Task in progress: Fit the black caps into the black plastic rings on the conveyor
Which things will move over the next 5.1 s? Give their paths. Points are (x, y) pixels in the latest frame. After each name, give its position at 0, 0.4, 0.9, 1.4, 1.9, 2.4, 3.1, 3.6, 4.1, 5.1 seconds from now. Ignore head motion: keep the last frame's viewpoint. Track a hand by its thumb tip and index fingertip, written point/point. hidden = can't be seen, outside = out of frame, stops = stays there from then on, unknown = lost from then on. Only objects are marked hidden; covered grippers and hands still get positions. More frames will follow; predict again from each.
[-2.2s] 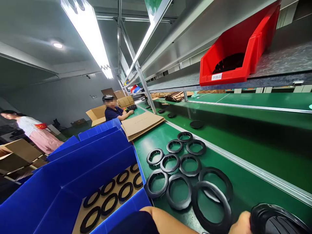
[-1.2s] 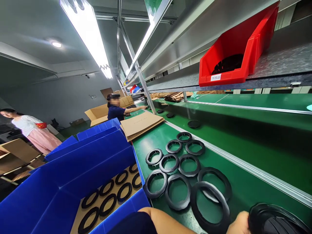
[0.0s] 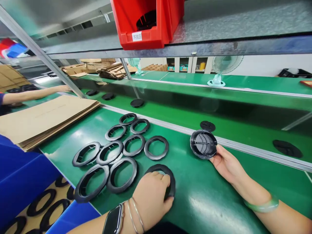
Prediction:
black ring with fitted cap: (203, 144) (203, 143) (164, 114) (163, 111) stops
black plastic ring: (160, 182) (206, 210) (197, 191) (190, 177) (185, 167) (199, 212) (193, 170) (184, 166) stops
black round cap: (208, 126) (208, 126) (208, 126) (206, 128) (203, 127) (205, 146) (202, 149) (187, 161) (185, 165) (185, 167)
left hand: (168, 197)/(167, 189) (200, 209)/(196, 215) unknown
right hand: (216, 146)/(211, 144) (213, 146)/(209, 142) (166, 122)/(165, 118) (202, 126)/(201, 126) (203, 126)/(202, 125) (203, 145)/(203, 143) (203, 149)/(203, 147) (190, 160)/(191, 161) (188, 166)/(188, 170) (188, 170)/(185, 164)

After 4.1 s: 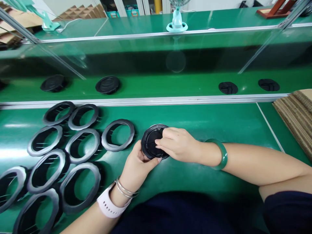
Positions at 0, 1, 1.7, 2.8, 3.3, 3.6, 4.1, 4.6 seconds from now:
black plastic ring: (156, 142) (157, 144) (153, 144) (133, 147) (134, 84) (132, 74) (132, 80) (132, 80)
black plastic ring: (118, 135) (118, 135) (118, 135) (118, 135) (156, 155) (163, 156) (163, 151) (157, 142)
black round cap: (156, 142) (157, 144) (155, 144) (144, 143) (140, 85) (133, 75) (132, 79) (132, 79)
black round cap: (228, 88) (228, 88) (228, 88) (228, 88) (228, 88) (228, 88) (212, 84) (164, 131)
left hand: (163, 157)/(153, 142) (163, 159)/(152, 148) (163, 159)/(149, 142) (142, 152)/(139, 139) (168, 178)/(164, 157) (157, 171)/(161, 163) (150, 151)/(160, 155) (160, 156)/(154, 151)
right hand: (157, 143)/(161, 146) (161, 145)/(156, 141) (158, 132)/(157, 129) (156, 135)/(159, 121) (156, 87)/(156, 84) (148, 88)/(144, 80) (211, 87)/(209, 86) (169, 121)/(167, 126)

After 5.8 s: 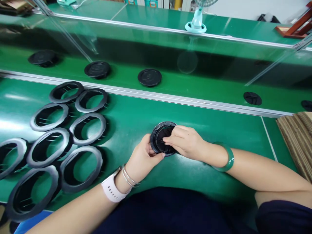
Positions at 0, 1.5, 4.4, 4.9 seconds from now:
left hand: (166, 154)/(159, 141) (168, 156)/(158, 139) outside outside
right hand: (170, 140)/(166, 143) (170, 129)/(170, 127) unknown

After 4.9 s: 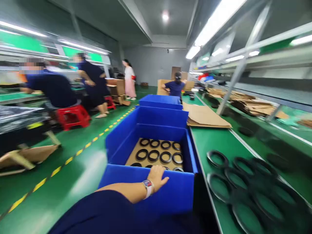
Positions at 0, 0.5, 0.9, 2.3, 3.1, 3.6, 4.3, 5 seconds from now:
black plastic ring: (217, 159) (217, 159) (217, 159) hidden outside outside outside outside
black plastic ring: (238, 175) (238, 175) (281, 232) outside stops
black plastic ring: (220, 187) (220, 184) (246, 226) outside stops
black plastic ring: hidden (246, 212) outside outside stops
left hand: (168, 177)/(165, 171) (240, 212)/(244, 189) outside unknown

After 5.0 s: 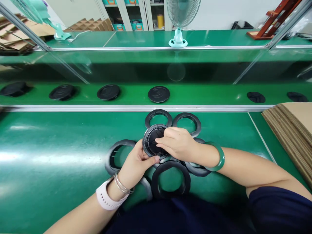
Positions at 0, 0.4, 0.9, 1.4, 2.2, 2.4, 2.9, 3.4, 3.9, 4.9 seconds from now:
black plastic ring: (157, 142) (157, 141) (157, 142) (157, 143) (159, 145) (159, 148) (158, 149) (155, 147) (181, 104) (177, 93)
black plastic ring: (122, 157) (122, 157) (122, 157) (122, 157) (122, 157) (122, 157) (122, 157) (122, 157) (123, 157) (115, 132)
black round cap: (157, 141) (155, 142) (156, 143) (156, 143) (159, 146) (159, 149) (158, 150) (155, 148) (181, 104) (177, 93)
black round cap: (256, 97) (256, 97) (256, 97) (256, 97) (256, 97) (256, 97) (256, 97) (256, 97) (256, 97) (230, 96)
left hand: (162, 157)/(154, 141) (162, 157)/(154, 142) (161, 158)/(154, 143) (162, 160)/(153, 145) (161, 161)/(150, 142) (158, 159)/(150, 141) (156, 155)/(149, 142) (150, 150)/(147, 142) (115, 142)/(113, 139) (120, 132)/(116, 133)
right hand: (158, 141)/(159, 143) (160, 142)/(159, 145) (159, 143)/(160, 146) (159, 146)/(159, 146) (161, 133)/(160, 130) (161, 138)/(163, 135) (160, 139)/(165, 136) (155, 155)/(157, 138) (182, 104)/(184, 98) (233, 93)/(231, 88)

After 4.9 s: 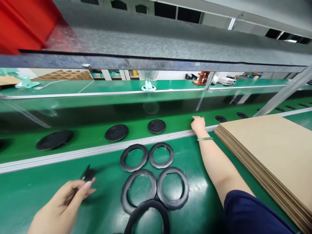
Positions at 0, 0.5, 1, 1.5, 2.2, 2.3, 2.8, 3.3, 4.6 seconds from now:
black plastic ring: (82, 184) (105, 176) (124, 181) (133, 184) (136, 184) (136, 185) (135, 185) (134, 185) (129, 192)
black round cap: (188, 125) (183, 125) (119, 170) (124, 184) (125, 186) (125, 186) (128, 185) (128, 184) (126, 192)
left hand: (90, 181)/(83, 185) (98, 184)/(101, 182) (128, 201)/(116, 198) (135, 203)/(127, 181) (135, 204)/(128, 185) (135, 205)/(128, 187) (135, 203)/(127, 190) (134, 202)/(126, 187) (124, 195)/(122, 187)
right hand: (193, 121)/(191, 117) (184, 124)/(184, 124) (140, 157)/(138, 160) (135, 182)/(131, 187) (133, 185)/(132, 187) (132, 185)/(133, 188) (136, 184)/(132, 185) (136, 184)/(126, 179) (131, 199)/(128, 177)

